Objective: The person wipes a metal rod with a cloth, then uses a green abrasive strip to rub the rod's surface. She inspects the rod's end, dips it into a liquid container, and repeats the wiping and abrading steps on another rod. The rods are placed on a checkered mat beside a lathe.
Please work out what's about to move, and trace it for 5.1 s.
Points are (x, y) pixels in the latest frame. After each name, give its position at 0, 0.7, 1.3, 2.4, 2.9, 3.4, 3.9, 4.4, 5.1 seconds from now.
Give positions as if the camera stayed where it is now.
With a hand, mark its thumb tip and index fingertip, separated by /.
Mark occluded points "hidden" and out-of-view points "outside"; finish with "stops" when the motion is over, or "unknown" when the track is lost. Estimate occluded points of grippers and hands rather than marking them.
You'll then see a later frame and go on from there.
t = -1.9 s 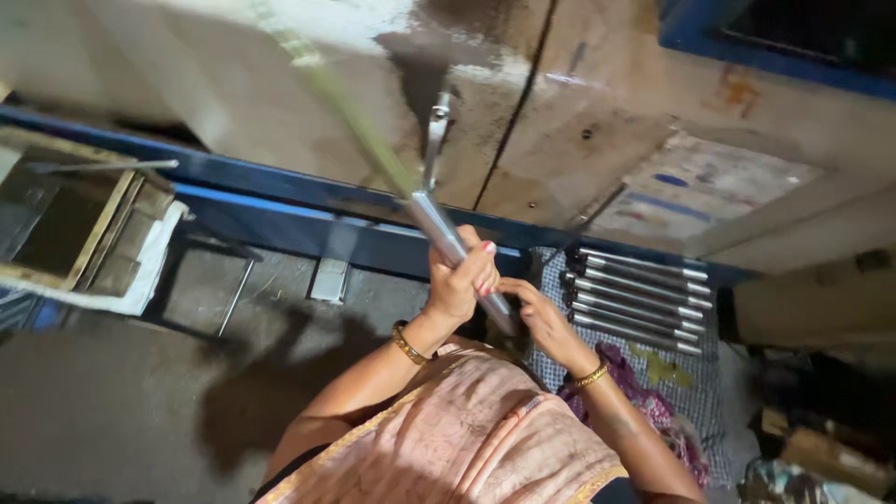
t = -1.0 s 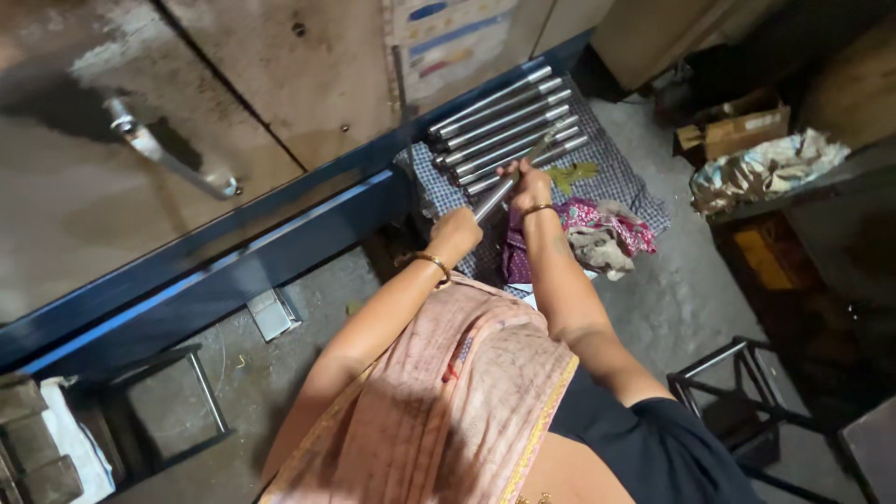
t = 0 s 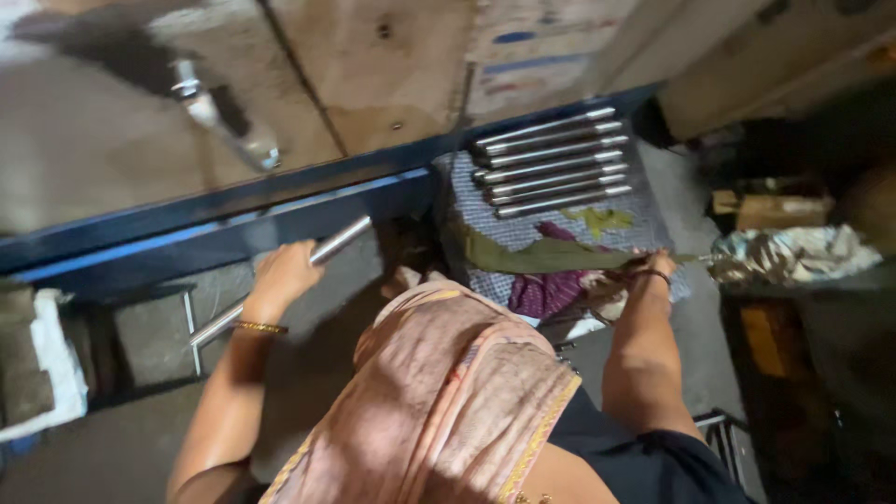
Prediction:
shiny steel tube: (280, 280) (344, 299) (238, 412) (177, 491) (148, 487) outside outside (171, 493) (131, 482)
green cloth strip on a thin rod: (574, 258) (532, 247) stops
left hand: (323, 266)/(317, 256) (295, 310)/(285, 310) (121, 502)/(99, 496) outside outside outside outside outside outside
right hand: (663, 235)/(649, 237) (329, 306)/(303, 277) outside outside outside outside outside outside outside

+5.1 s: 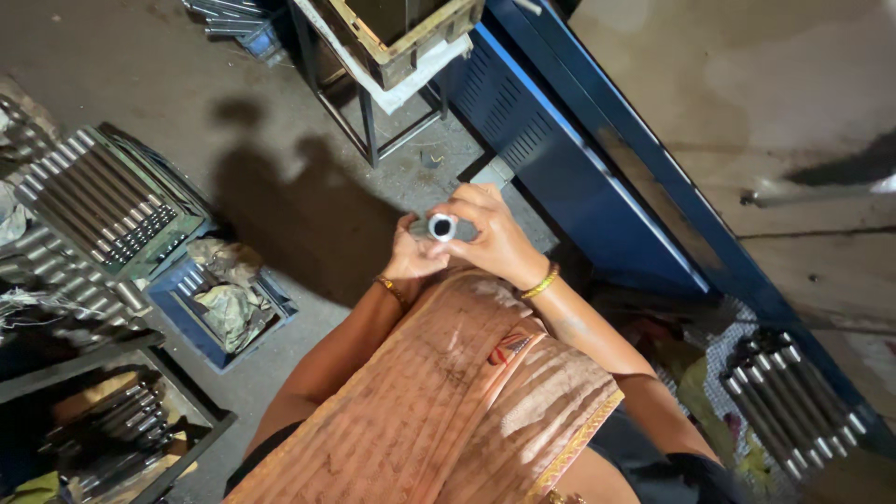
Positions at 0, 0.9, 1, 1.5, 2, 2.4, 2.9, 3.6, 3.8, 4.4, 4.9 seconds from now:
shiny steel tube: (437, 227) (415, 79) (411, 65) outside outside outside (349, 4) stops
left hand: (419, 206)/(438, 212) outside outside outside outside outside outside (327, 35)/(343, 29) (380, 60)/(399, 72) (624, 254)/(646, 252) (792, 223)/(820, 216)
right hand: (432, 257)/(434, 218) (474, 39)/(461, 21) (467, 12)/outside outside outside outside outside outside (538, 20)/(511, 27) (627, 167)/(589, 155) outside

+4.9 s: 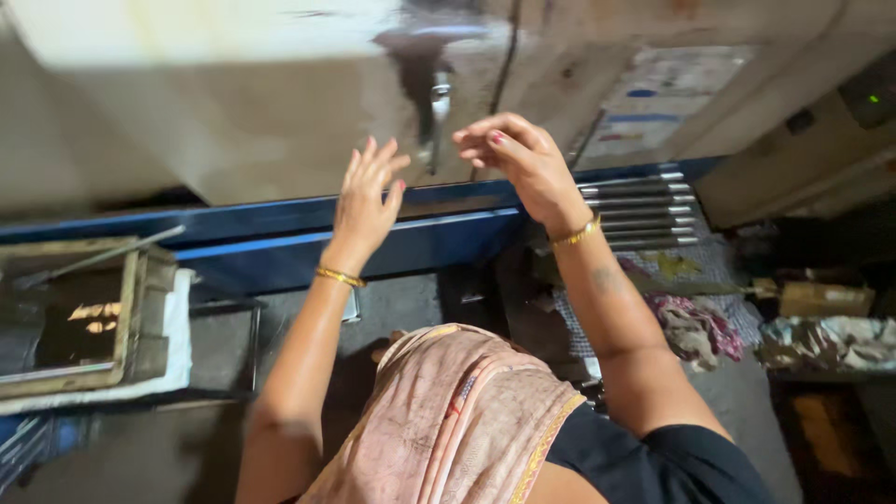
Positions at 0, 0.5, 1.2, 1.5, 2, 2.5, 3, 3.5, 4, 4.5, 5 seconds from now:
left hand: (399, 183)/(403, 162) (469, 75)/(487, 33) (453, 86)/(477, 55) (454, 89)/(477, 59) (456, 94)/(482, 59) (469, 90)/(485, 46) outside outside stops
right hand: (494, 135)/(476, 132) (532, 27)/(523, 0) outside outside outside outside outside outside outside stops

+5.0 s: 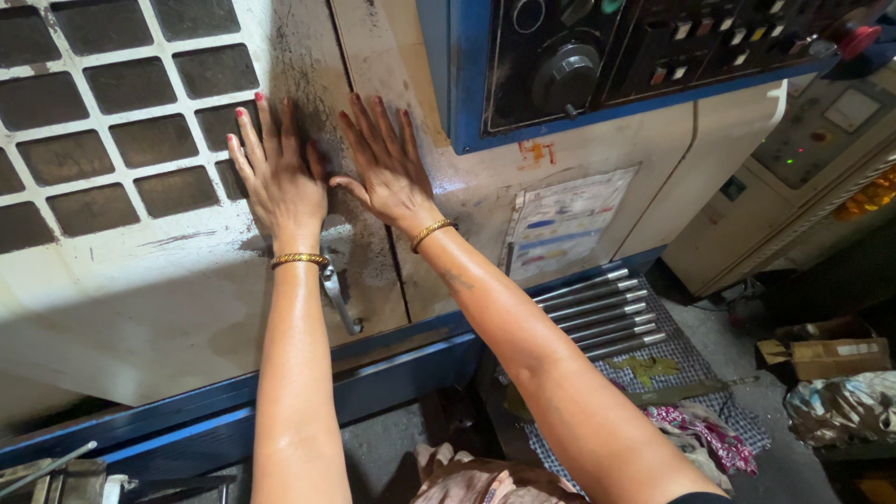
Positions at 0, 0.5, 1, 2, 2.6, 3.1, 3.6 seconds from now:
left hand: (310, 145)/(283, 99) (312, 145)/(286, 99) (311, 145)/(285, 98) (311, 147)/(286, 99) (310, 146)/(285, 102) (317, 176)/(299, 135) (331, 251)/(337, 218)
right hand: (328, 183)/(345, 109) (330, 181)/(346, 109) (330, 181)/(345, 110) (336, 177)/(346, 123) (336, 176)/(344, 123) (333, 173)/(344, 120) (342, 171)/(346, 121)

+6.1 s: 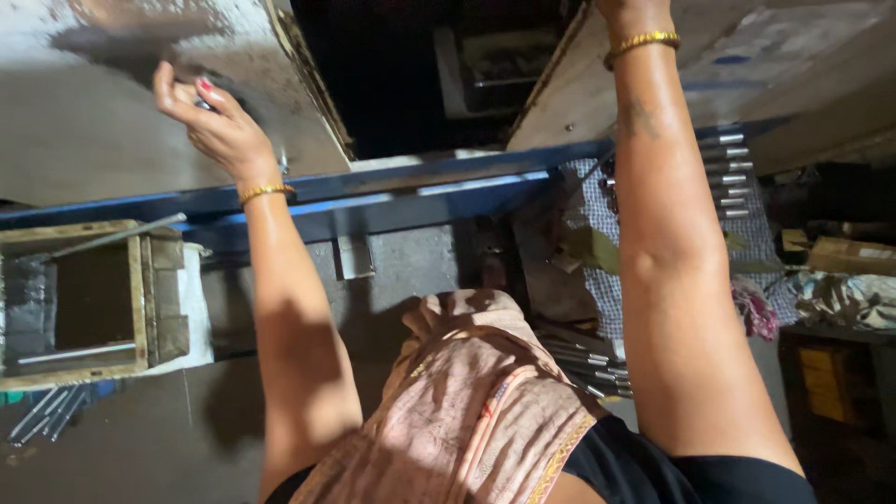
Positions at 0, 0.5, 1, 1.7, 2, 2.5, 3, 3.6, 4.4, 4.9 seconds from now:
sliding lathe door with grid window and handle: (140, 91) (103, 61) (104, 61) outside outside outside outside outside outside outside
machined shiny steel tube: hidden hidden hidden outside outside outside outside outside outside (417, 27)
left hand: (196, 78)/(155, 62) (165, 80)/(128, 64) (196, 82)/(160, 66) (209, 86)/(176, 74) (261, 89)/(237, 79) (136, 96)/(116, 101) (63, 88)/(54, 92) (62, 89)/(49, 92) (55, 78)/(41, 85) (43, 81)/(28, 77)

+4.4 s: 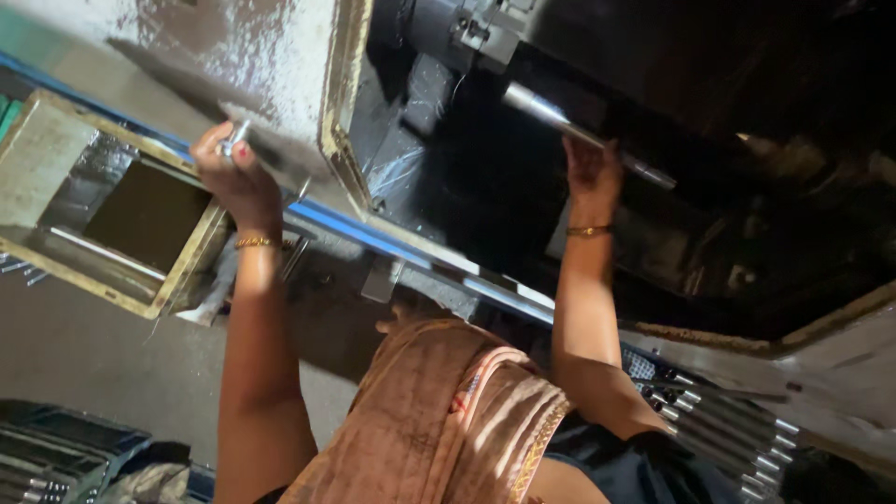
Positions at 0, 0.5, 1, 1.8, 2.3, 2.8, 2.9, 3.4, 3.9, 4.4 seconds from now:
sliding lathe door with grid window and handle: (182, 70) (182, 121) (217, 133) hidden hidden hidden hidden hidden hidden (252, 181)
machined shiny steel tube: (588, 136) (563, 208) (571, 327) (606, 467) (647, 479) (640, 471) (639, 468) (674, 479) stops
dark steel tube with bright ends: (692, 482) (692, 482) (692, 482) (692, 482) (692, 482) (692, 482) (692, 482) outside (670, 498) (526, 412)
left hand: (240, 142)/(224, 127) (228, 143)/(217, 127) (182, 149)/(174, 126) (506, 377)/(511, 366) (648, 490)/(652, 490) (688, 495)/(686, 497) (689, 493)/(686, 497) outside (639, 488)/(634, 497) (465, 420)/(466, 421)
right hand: (621, 117)/(603, 104) (554, 208)/(568, 195) (560, 357)/(576, 346) outside outside outside outside outside outside (531, 445)/(534, 426)

